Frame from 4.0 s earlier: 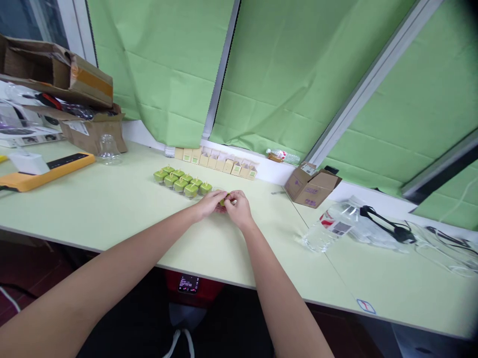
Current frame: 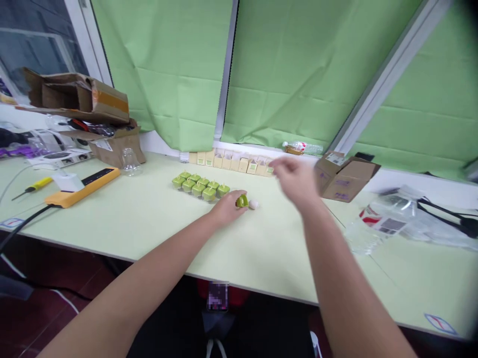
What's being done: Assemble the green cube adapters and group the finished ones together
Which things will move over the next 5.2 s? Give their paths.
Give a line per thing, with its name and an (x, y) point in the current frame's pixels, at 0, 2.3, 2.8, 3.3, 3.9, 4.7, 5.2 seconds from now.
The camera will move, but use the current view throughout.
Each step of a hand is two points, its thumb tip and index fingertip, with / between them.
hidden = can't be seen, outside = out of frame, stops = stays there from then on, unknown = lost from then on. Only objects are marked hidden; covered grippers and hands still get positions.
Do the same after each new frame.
left hand: (246, 208)/(248, 194) (243, 214)/(247, 207) (243, 214)/(247, 206) (243, 211)/(246, 203) (247, 216)/(248, 201) stops

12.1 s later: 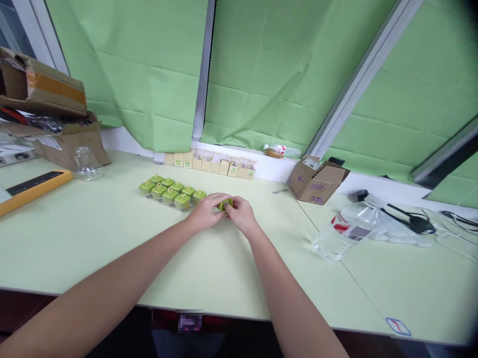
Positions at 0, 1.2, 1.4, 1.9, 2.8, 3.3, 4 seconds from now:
green cube adapter cap: (225, 204) (227, 202) (233, 196) (235, 195) (226, 190) (216, 195) (214, 196)
small white cube insert: hidden hidden (230, 212) (230, 212) (230, 212) (231, 210) (223, 198)
left hand: (224, 211)/(233, 198) (220, 203)/(223, 200) (211, 234)/(212, 232) unknown
right hand: (225, 205)/(224, 204) (226, 203)/(229, 200) (232, 195)/(233, 195) (234, 193)/(234, 192) (225, 191)/(225, 186) (228, 210)/(230, 203) (223, 202)/(227, 196)

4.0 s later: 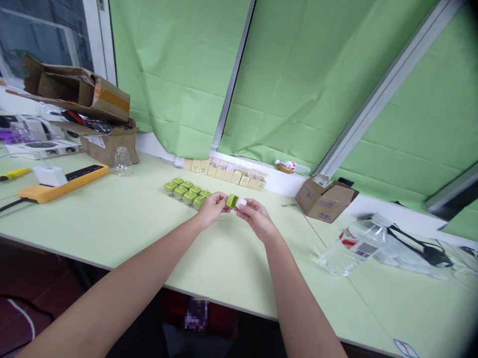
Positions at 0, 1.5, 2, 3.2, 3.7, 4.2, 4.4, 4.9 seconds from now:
green cube adapter cap: (232, 201) (228, 201) (230, 200) (230, 204) (228, 200) (229, 198) (219, 190) (223, 194)
small white cube insert: (241, 203) (235, 202) (236, 201) (235, 204) (233, 200) (234, 200) (225, 190) (228, 196)
left hand: (232, 196)/(229, 201) (232, 198)/(228, 201) (229, 194)/(231, 196) (232, 198)/(232, 199) (229, 195)/(231, 198) (227, 192)/(229, 195) (218, 185)/(221, 189) (222, 188)/(223, 190)
right hand: (240, 206)/(243, 202) (233, 206)/(237, 198) (232, 207)/(236, 199) (231, 210)/(234, 200) (230, 206)/(233, 195) (236, 199)/(235, 198) (239, 203)/(242, 196) (227, 219)/(230, 208)

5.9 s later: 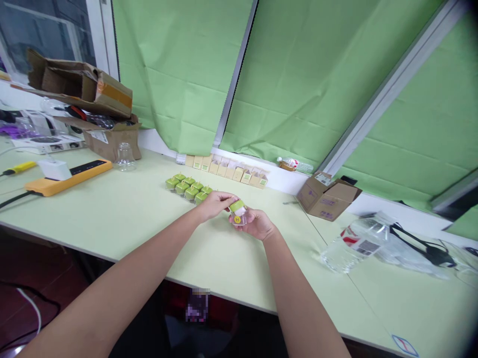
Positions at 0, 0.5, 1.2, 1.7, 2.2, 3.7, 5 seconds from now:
green cube adapter cap: (237, 206) (238, 206) (239, 214) (236, 211) (242, 200) (214, 202) (214, 202)
clear cube shell with yellow center: (238, 219) (242, 217) (242, 219) (237, 216) hidden (213, 206) (213, 207)
left hand: (238, 200)/(241, 202) (239, 199)/(242, 201) (242, 206)/(246, 208) (236, 201)/(240, 203) (240, 197)/(248, 192) (206, 187)/(209, 187) (212, 193)/(218, 192)
right hand: (247, 219)/(230, 208) (250, 212)/(234, 209) (247, 209)/(236, 207) (237, 203)/(235, 204) (241, 196)/(238, 194) (218, 208)/(212, 200) (219, 203)/(217, 198)

